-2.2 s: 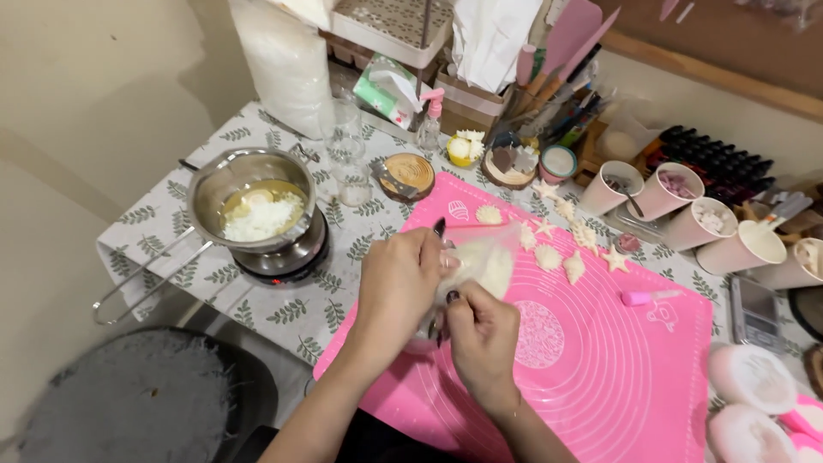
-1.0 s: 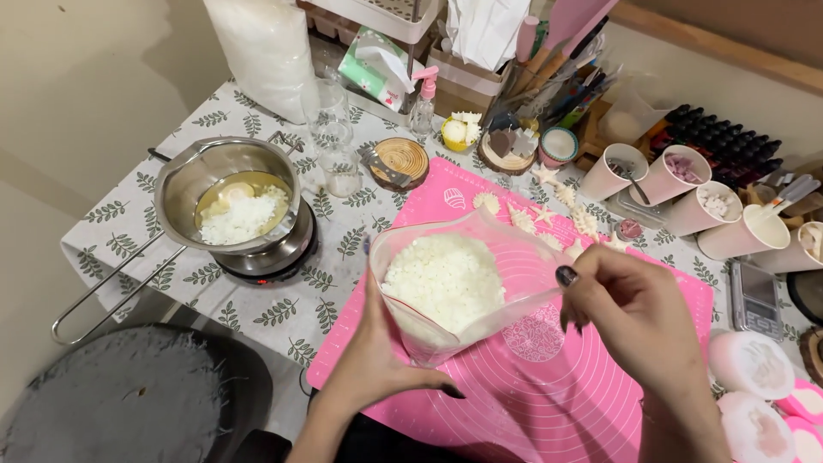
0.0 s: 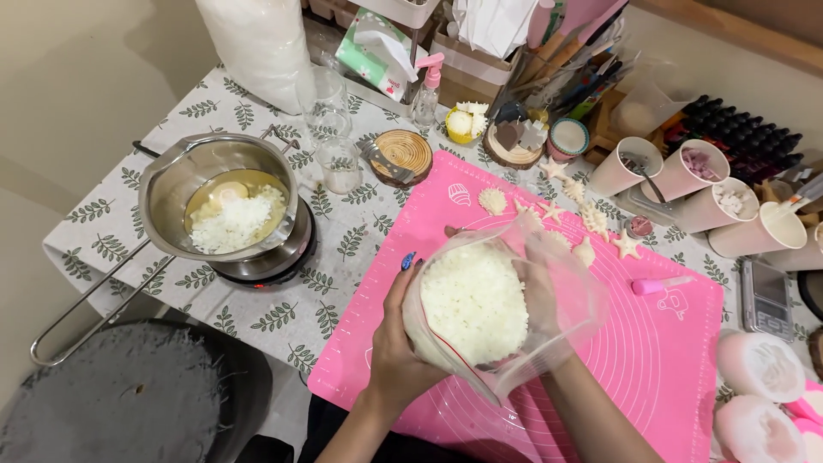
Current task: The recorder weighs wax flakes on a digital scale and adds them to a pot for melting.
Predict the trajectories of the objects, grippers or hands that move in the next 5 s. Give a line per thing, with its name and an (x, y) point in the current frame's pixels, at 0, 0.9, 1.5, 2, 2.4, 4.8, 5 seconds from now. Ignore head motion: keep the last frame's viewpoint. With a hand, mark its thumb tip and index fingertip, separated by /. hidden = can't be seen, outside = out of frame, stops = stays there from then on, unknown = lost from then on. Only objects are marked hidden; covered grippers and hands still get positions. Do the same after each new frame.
clear zip bag of white wax flakes: (482, 306) (482, 307) (467, 318) (448, 327) (469, 315) hidden hidden
left hand: (477, 356)/(405, 269) (474, 362)/(415, 269) (468, 380)/(408, 272) (465, 374)/(403, 275) (467, 371)/(405, 273) unknown
right hand: (531, 239)/(466, 241) (503, 244)/(460, 255) (562, 293)/(529, 273) (463, 358)/(436, 287) (524, 230)/(493, 233) (568, 139)/(577, 120) (593, 152)/(593, 143)

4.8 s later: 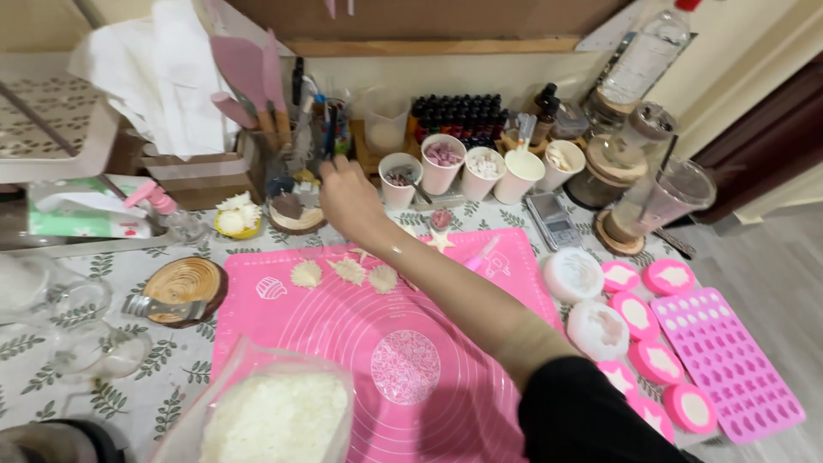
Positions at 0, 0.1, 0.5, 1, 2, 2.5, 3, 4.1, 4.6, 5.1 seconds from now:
clear zip bag of white wax flakes: hidden hidden hidden (271, 450) (306, 425) (309, 430) (312, 428) (321, 406) (300, 432) (302, 429)
right hand: (331, 192)/(328, 173) (349, 199)/(345, 191) (359, 229)/(362, 236) (253, 460)/(238, 448) (235, 437)/(239, 395) (267, 448)/(267, 416) outside/(269, 413) (221, 433)/(247, 446) (214, 430)/(245, 445) (249, 450)/(289, 436)

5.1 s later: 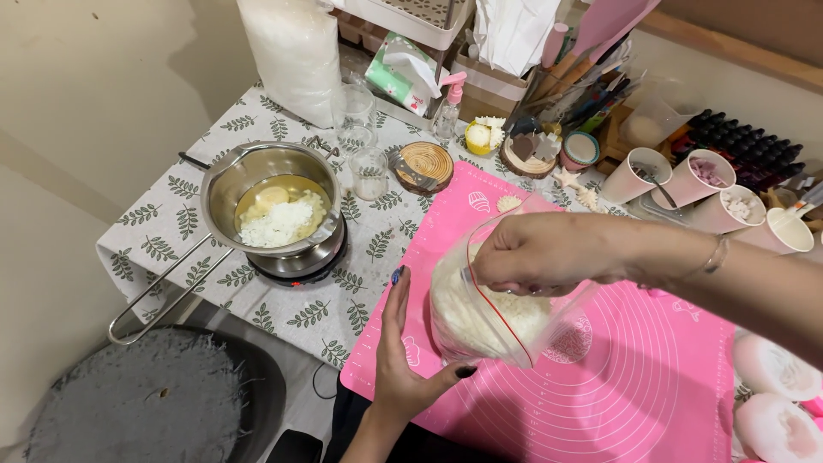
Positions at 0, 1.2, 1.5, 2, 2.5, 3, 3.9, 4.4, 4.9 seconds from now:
left hand: (474, 364)/(400, 277) (497, 373)/(421, 282) (497, 370)/(424, 281) (494, 371)/(423, 277) (492, 370)/(426, 278) (488, 366)/(427, 277) (486, 368)/(427, 279) (487, 366)/(428, 279) (480, 365)/(425, 280)
right hand: (483, 278)/(522, 286) (252, 183)/(272, 179) (268, 187)/(265, 185) (265, 166)/(257, 171) (453, 153)/(452, 153) (487, 321)/(484, 302) (474, 309)/(455, 298) (481, 255)/(496, 282) (475, 255)/(515, 273)

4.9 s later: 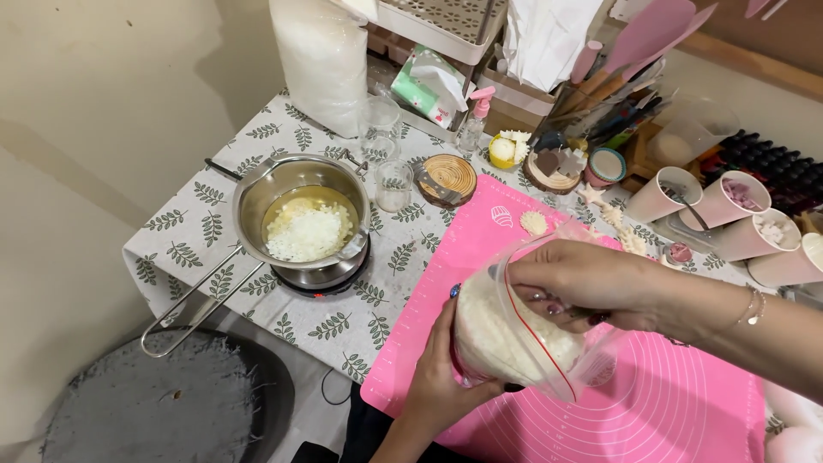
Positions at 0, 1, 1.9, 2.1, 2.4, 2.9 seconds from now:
clear zip bag of white wax flakes: (521, 328) (540, 323) (546, 322) (546, 321) (533, 320) (537, 299)
left hand: (503, 388)/(449, 297) (524, 389)/(461, 293) (530, 390)/(468, 295) (523, 387)/(464, 292) (515, 389)/(461, 293) (569, 358)/(485, 287)
right hand: (506, 277)/(548, 298) (306, 174)/(343, 193) (307, 188)/(297, 198) (321, 160)/(307, 165) (566, 185)/(544, 177) (594, 208)/(562, 190)

